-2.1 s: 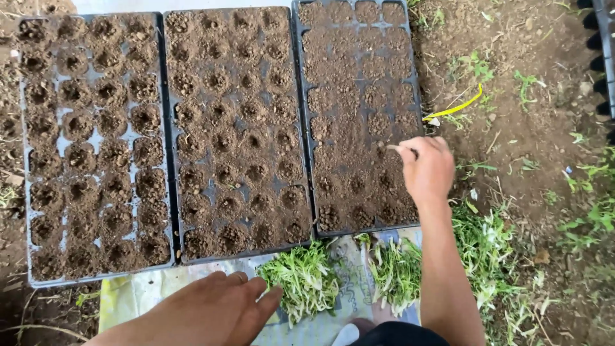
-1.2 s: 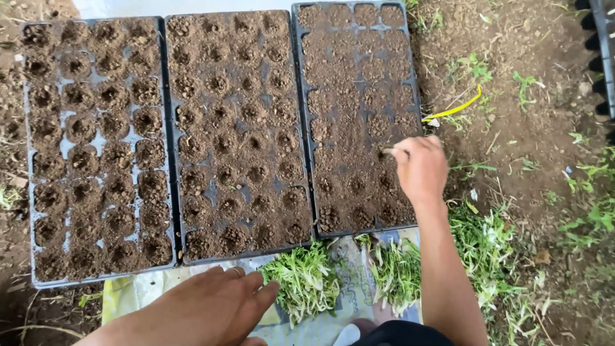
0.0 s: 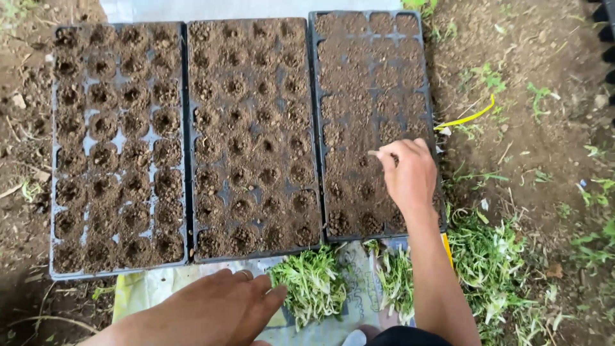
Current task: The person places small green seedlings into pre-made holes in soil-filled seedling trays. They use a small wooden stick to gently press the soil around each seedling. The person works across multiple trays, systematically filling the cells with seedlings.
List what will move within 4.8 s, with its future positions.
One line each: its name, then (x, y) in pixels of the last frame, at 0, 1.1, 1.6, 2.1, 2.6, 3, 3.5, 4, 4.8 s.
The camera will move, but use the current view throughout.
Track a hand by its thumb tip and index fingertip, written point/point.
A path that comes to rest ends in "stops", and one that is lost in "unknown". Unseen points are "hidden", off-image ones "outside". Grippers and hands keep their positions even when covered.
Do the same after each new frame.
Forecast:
small wooden stick: (377, 154) (369, 161) (365, 152) (342, 162) (341, 159) (340, 159) (404, 152) (421, 127) (428, 121)
left hand: outside/(284, 289) (269, 345)/(278, 289) outside/(280, 313) (261, 343)/(266, 298) (235, 332)/(247, 270) (235, 340)/(247, 278) (226, 325)/(231, 275) (223, 329)/(227, 271) (217, 331)/(232, 279)
right hand: (380, 153)/(380, 155) (369, 160)/(372, 165) (371, 152)/(370, 150) (345, 157)/(343, 165) (338, 157)/(345, 162) (353, 157)/(348, 170) (412, 156)/(411, 147) (421, 124)/(422, 127) (436, 117)/(434, 119)

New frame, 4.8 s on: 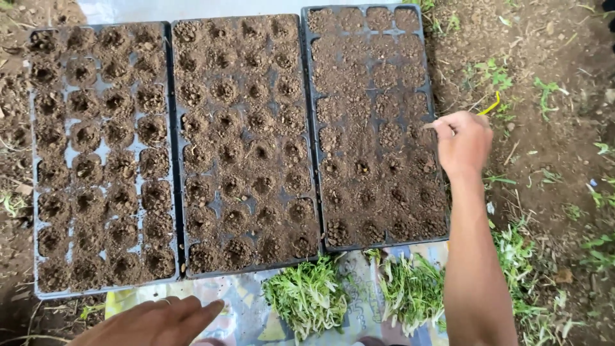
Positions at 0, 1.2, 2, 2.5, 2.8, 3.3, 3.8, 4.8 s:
small wooden stick: (431, 126) (437, 124) (401, 124) (393, 134) (393, 135) (393, 137) (373, 131) (363, 135)
left hand: outside/(225, 303) (155, 337)/(168, 293) (13, 298)/(65, 234) (95, 271)/(120, 228) (102, 275)/(122, 229) (110, 279)/(130, 231) (118, 278)/(134, 230) (127, 289)/(146, 237)
right hand: (440, 122)/(439, 124) (451, 126)/(451, 124) (404, 120)/(407, 125) (399, 127)/(397, 136) (393, 130)/(390, 135) (392, 137)/(394, 141) (369, 127)/(376, 138) (363, 134)/(367, 141)

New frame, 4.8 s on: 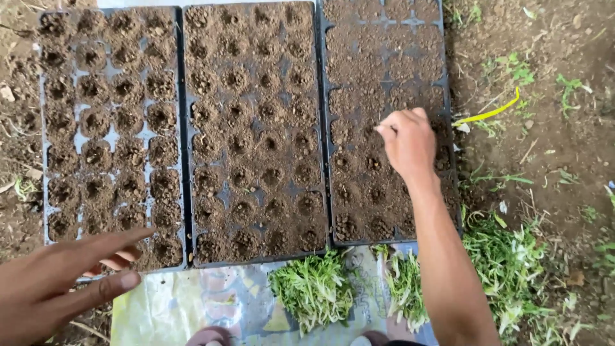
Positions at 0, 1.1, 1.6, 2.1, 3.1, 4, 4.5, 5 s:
small wooden stick: (378, 128) (377, 131) (379, 132) (390, 134) (353, 131) (350, 128) (344, 130) (346, 133)
left hand: (138, 275)/(157, 223) (144, 267)/(158, 218) (143, 271)/(159, 221) (145, 272)/(159, 220) (138, 276)/(150, 221) (134, 274)/(150, 220) (140, 270)/(153, 217) (149, 267)/(159, 213)
right hand: (377, 126)/(381, 134) (371, 137)/(375, 128) (377, 136)/(376, 132) (383, 138)/(386, 137) (358, 130)/(356, 128) (353, 129)/(355, 126) (348, 128)/(349, 132) (347, 131)/(347, 132)

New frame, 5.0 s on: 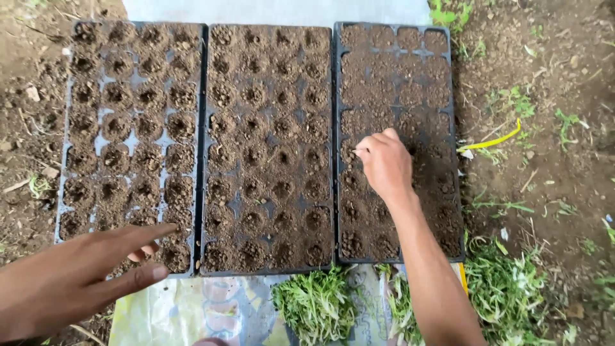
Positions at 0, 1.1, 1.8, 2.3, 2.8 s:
small wooden stick: (357, 152) (417, 134) (444, 120) (454, 116) (449, 121)
left hand: (169, 270)/(178, 218) (185, 275)/(197, 234) (210, 251)/(199, 264) (213, 248)/(192, 267) unknown
right hand: (358, 151)/(359, 151) (429, 137)/(423, 134) (445, 116)/(446, 122) (457, 116)/(458, 119) (456, 119)/(452, 123)

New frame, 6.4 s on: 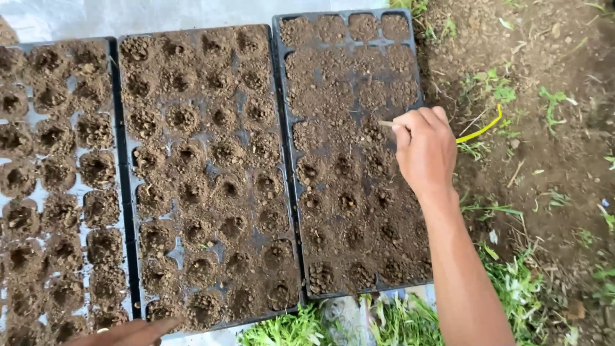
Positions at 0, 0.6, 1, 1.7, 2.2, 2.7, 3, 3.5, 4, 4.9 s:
small wooden stick: (388, 124) (345, 131) (345, 130) (350, 133) (349, 135) (332, 120) (312, 133) (308, 137) (317, 126) (312, 134)
left hand: (180, 312)/(168, 334) (179, 311)/(167, 326) (184, 313)/(172, 326) (185, 327)/(186, 318) (187, 312)/(174, 325) outside/(183, 318) outside/(190, 323) outside/(191, 319) outside/(197, 322) outside/(204, 322)
right hand: (391, 126)/(391, 131) (364, 129)/(356, 142) (353, 126)/(352, 138) (359, 129)/(359, 136) (356, 130)/(357, 137) (340, 120)/(341, 125) (319, 132)/(318, 136) (312, 135)/(313, 138) (320, 125)/(319, 128) (318, 135)/(317, 138)

